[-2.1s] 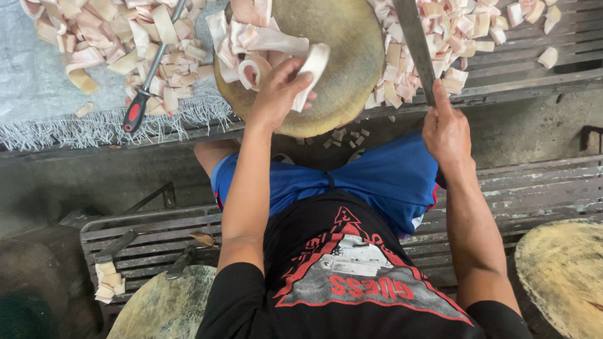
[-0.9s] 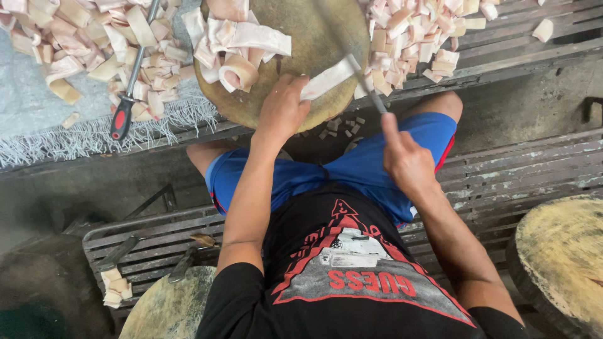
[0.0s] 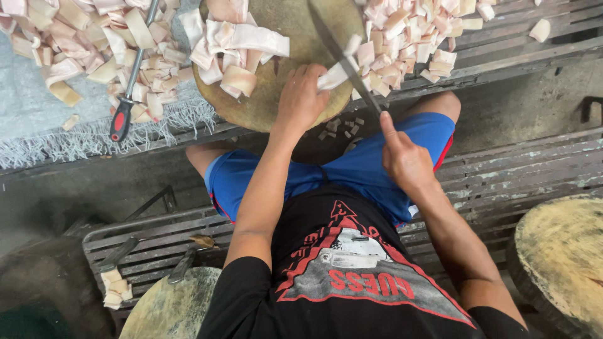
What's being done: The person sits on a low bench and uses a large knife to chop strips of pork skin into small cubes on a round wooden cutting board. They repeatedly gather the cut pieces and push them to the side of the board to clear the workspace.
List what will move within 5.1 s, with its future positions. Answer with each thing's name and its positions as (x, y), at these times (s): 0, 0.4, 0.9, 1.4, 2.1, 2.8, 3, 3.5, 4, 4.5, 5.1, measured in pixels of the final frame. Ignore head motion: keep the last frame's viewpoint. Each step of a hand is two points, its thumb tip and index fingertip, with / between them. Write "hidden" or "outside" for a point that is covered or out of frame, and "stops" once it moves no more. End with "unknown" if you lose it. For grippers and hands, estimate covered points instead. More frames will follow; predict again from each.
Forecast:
large long-bladed knife: (347, 64) (352, 67) (332, 78) (337, 95) (398, 45) (414, 50) (355, 52) (354, 57) (359, 50) (360, 50) (351, 55)
pork skin strip with ragged end: (257, 40) (257, 40) (257, 40) (269, 25) (342, 63) (327, 72) (324, 72) (323, 77) (321, 78) (323, 77) (312, 95)
left hand: (324, 91)/(322, 70) (332, 87)/(325, 66) (283, 77)/(282, 47) (256, 32)/(253, 8) (336, 88)/(331, 54) (300, 87)/(296, 72) (301, 85)/(298, 71) (306, 83)/(304, 76) (309, 78)/(308, 72) (314, 72)/(313, 70) (286, 74)/(281, 65)
right hand: (392, 143)/(392, 112) (396, 143)/(397, 114) (385, 155)/(382, 124) (394, 159)/(389, 132) (418, 117)/(427, 88) (413, 126)/(424, 100) (399, 127)/(401, 96) (396, 135)/(396, 106) (398, 132)/(399, 102) (395, 130)/(397, 100) (390, 144)/(392, 115)

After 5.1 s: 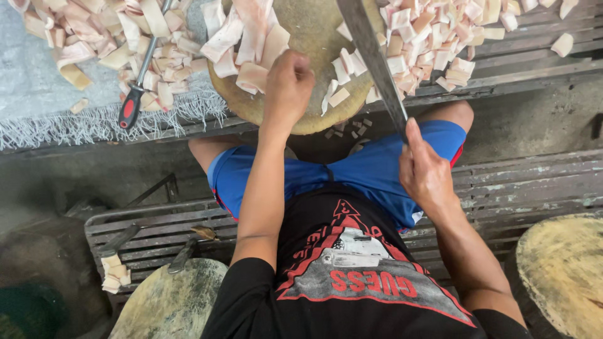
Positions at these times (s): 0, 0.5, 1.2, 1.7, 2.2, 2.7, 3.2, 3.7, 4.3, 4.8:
large long-bladed knife: (374, 58) (415, 21) (412, 54) (397, 58) (425, 61) (411, 59) (370, 65) (357, 63) (372, 60) (391, 52)
curled pink pork skin strip: (252, 77) (296, 68) (357, 56) (363, 64) (353, 67) (350, 73) (349, 75) (346, 74) (342, 68) hidden
flat tan pork skin strip: (274, 45) (274, 45) (274, 45) (274, 45) (274, 45) (274, 45) (274, 45) (274, 45) (277, 40) (303, 54)
left hand: (305, 72)/(301, 62) (263, 77)/(255, 44) (339, 80)/(336, 57) (345, 79)/(345, 65) (328, 77)/(332, 65) (327, 82)/(330, 72) (330, 80)/(330, 70) (332, 76)/(330, 69) (287, 76)/(268, 46) (306, 73)/(300, 56)
right hand: (404, 151)/(411, 122) (441, 78)/(440, 45) (417, 122)/(431, 88) (417, 138)/(425, 111) (432, 136)/(448, 114) (421, 137)/(432, 111) (408, 144)/(411, 117) (399, 150)/(399, 119) (402, 146)/(408, 119) (417, 129)/(423, 99)

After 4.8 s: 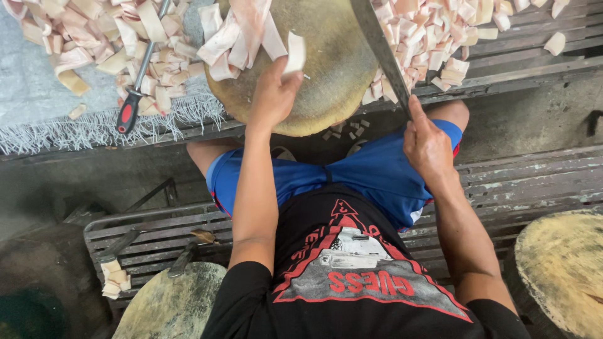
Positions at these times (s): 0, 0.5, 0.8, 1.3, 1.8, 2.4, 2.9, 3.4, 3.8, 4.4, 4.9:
large long-bladed knife: (383, 52) (399, 58) (358, 65) (348, 68) (360, 67) (346, 93) (366, 47) (391, 53) (362, 61) (376, 62) (347, 74)
flat tan pork skin strip: (295, 54) (337, 66) (341, 75) (328, 86) (326, 87) hidden hidden hidden hidden hidden hidden
pale pink pork skin strip: (272, 38) (272, 38) (272, 38) (272, 38) (272, 38) (276, 37) (264, 16) (341, 72) (333, 76) (326, 83) (329, 80)
left hand: (300, 75)/(293, 58) (324, 93)/(326, 63) (327, 98)/(330, 69) (308, 103)/(313, 92) (315, 98)/(317, 92) (291, 64)/(275, 36) (290, 36)/(275, 29) (327, 94)/(330, 67) (316, 98)/(318, 80) (317, 97)/(316, 81) (259, 63)/(244, 31)
right hand: (411, 127)/(416, 97) (417, 132)/(428, 107) (400, 145)/(403, 117) (397, 149)/(396, 120) (398, 154)/(400, 126) (394, 168)/(393, 142) (398, 120)/(401, 89) (411, 124)/(419, 97) (402, 147)/(404, 116) (401, 148)/(410, 122) (394, 156)/(393, 130)

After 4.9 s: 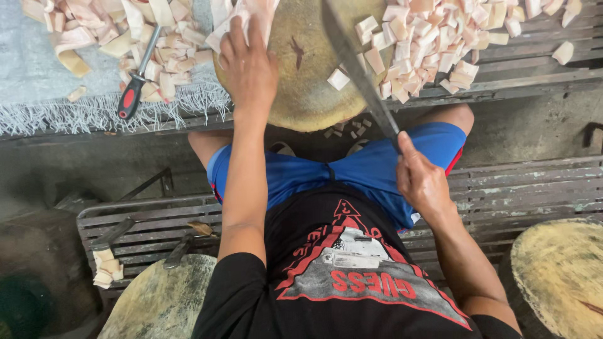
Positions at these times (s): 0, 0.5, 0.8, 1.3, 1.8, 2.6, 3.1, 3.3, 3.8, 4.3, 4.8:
large long-bladed knife: (357, 73) (395, 39) (394, 43) (401, 47) (464, 57) (394, 49) (416, 50) (360, 60) (361, 62) (358, 63) (358, 67)
long pale pork skin strip: hidden (261, 17) (257, 18) (292, 22) (352, 79) (352, 81) (354, 82) (350, 81) (354, 79) (353, 79) hidden
left hand: (267, 58)/(255, 24) (262, 58)/(247, 43) (257, 45)/(242, 26) (293, 44)/(279, 20) (329, 101)/(321, 86) (337, 103)/(330, 87) (341, 102)/(335, 85) (342, 99)/(336, 82) (354, 89)/(348, 74) (355, 95)/(345, 78) (305, 95)/(296, 71)
right hand: (400, 158)/(402, 132) (419, 111)/(424, 80) (418, 109)/(423, 78) (419, 113)/(425, 82) (452, 139)/(477, 113) (421, 142)/(429, 113) (426, 139)/(441, 110) (405, 147)/(407, 116) (406, 148)/(406, 117) (401, 149)/(403, 118) (408, 144)/(408, 115)

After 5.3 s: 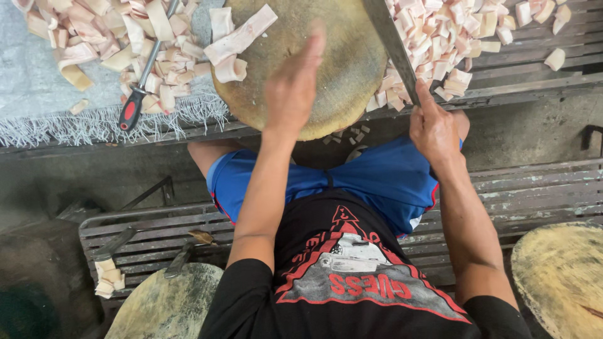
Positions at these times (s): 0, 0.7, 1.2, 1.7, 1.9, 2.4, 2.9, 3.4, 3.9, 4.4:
large long-bladed knife: (394, 45) (423, 61) (394, 68) (405, 70) (421, 75) (416, 72) (375, 74) (363, 80) (351, 78) (356, 73)
wide folded pork skin strip: (318, 77) (348, 74) (348, 77) (352, 74) (349, 75) (345, 77) (342, 81) (335, 89) (328, 92) (324, 97)
left hand: (312, 65)/(314, 35) (326, 103)/(333, 93) (327, 101)/(333, 93) (332, 99)/(335, 92) (326, 103)/(328, 94) (327, 111)/(328, 97) (321, 112)/(322, 101) (316, 111)/(321, 102) (314, 111)/(319, 104) (303, 100)/(307, 90)
right hand: (418, 110)/(421, 79) (427, 135)/(441, 115) (412, 151)/(419, 127) (422, 153)/(437, 130) (422, 156)/(438, 136) (430, 154)/(445, 131) (415, 161)/(418, 131) (411, 156)/(409, 128) (401, 160)/(399, 132) (399, 161)/(402, 133)

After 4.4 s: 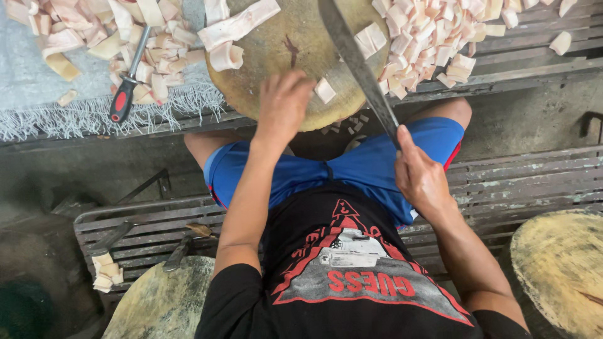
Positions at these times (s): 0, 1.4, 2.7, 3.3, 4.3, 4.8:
large long-bladed knife: (357, 66) (425, 65) (366, 64) (336, 81) (370, 34) (385, 47)
long pink pork skin strip: (238, 24) (346, 81) (321, 98) (317, 102) hidden hidden
curled white pork skin strip: (224, 56) (224, 56) (224, 56) (224, 56) (215, 28) (342, 69)
left hand: (302, 94)/(307, 83) (334, 106)/(332, 80) (311, 123)/(312, 111) (311, 121)/(310, 113) (221, 49)/(190, 27) (314, 103)/(325, 81)
right hand: (401, 157)/(404, 128) (424, 140)/(444, 118) (401, 150)/(405, 124) (381, 165)/(379, 139) (405, 100)/(404, 67) (412, 113)/(414, 84)

